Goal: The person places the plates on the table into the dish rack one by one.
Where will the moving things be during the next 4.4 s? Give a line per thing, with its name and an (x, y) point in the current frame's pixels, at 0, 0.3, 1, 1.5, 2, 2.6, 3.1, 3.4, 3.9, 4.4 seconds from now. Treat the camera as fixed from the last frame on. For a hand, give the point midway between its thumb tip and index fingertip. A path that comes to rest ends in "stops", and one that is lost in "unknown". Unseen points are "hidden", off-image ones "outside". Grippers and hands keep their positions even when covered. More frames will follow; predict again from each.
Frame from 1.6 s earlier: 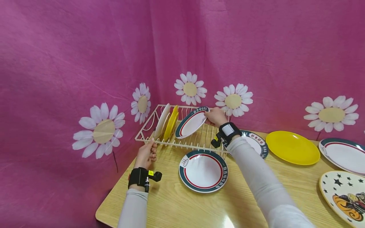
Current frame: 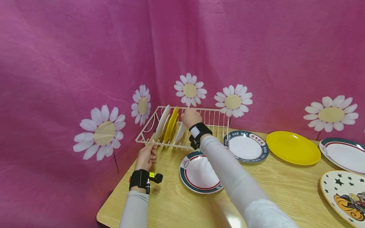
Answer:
left hand: (159, 143) (158, 143) (158, 142) (158, 142) (158, 142) (159, 143) (159, 143) (159, 144) (162, 146) (180, 164)
right hand: (187, 116) (185, 119) (189, 124) (215, 122) (246, 131) (280, 149) (291, 154) stops

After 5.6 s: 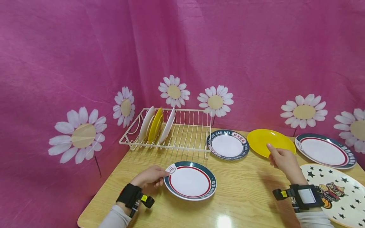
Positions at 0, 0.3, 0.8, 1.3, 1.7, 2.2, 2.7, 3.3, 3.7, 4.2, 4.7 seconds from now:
white plate with teal rim and red ring: (190, 181) (199, 182) (211, 169) (215, 158) (218, 159) (222, 162) (231, 154) (237, 151) (238, 150) (236, 135) (208, 117)
left hand: (172, 175) (178, 173) (188, 162) (192, 155) (195, 157) (198, 161) (174, 150) (146, 145) stops
right hand: (266, 150) (265, 151) (253, 153) (243, 157) (242, 157) (241, 157) (250, 152) (255, 149) (257, 149) (255, 135) (224, 117)

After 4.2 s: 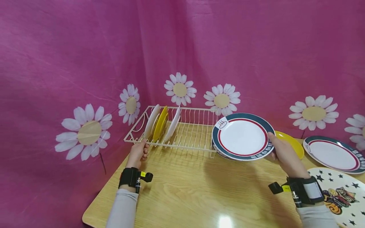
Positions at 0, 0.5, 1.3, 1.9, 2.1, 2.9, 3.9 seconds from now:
white plate with teal rim and red ring: (244, 136) (214, 117) (191, 123) (187, 125) (186, 125) (182, 126) (182, 125)
right hand: (263, 137) (232, 118) (202, 121) (196, 120) (193, 119) (186, 119) (187, 124)

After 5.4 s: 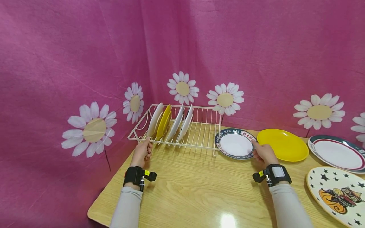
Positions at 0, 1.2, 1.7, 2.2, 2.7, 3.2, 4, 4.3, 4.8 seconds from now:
white plate with blue lettered rim: (236, 143) (237, 143) (241, 142) (247, 128) (233, 114) (209, 119) (198, 123) (195, 126) (195, 125)
right hand: (251, 146) (252, 153) (257, 145) (264, 132) (253, 118) (226, 116) (207, 114) (202, 114) (202, 117)

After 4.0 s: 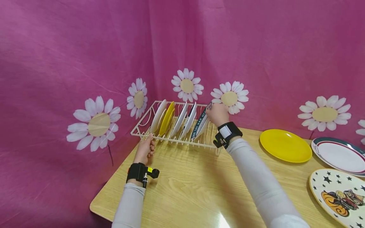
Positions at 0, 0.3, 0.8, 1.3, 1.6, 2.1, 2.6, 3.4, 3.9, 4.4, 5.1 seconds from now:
right hand: (211, 113) (206, 113) (206, 115) (207, 117) (217, 117) (252, 131) (282, 143) (286, 157) unknown

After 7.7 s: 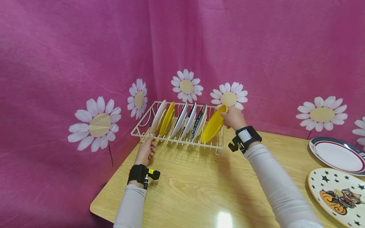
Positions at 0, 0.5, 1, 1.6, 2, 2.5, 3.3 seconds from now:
right hand: (224, 117) (218, 116) (216, 119) (216, 122) (215, 124) (227, 125) (285, 143)

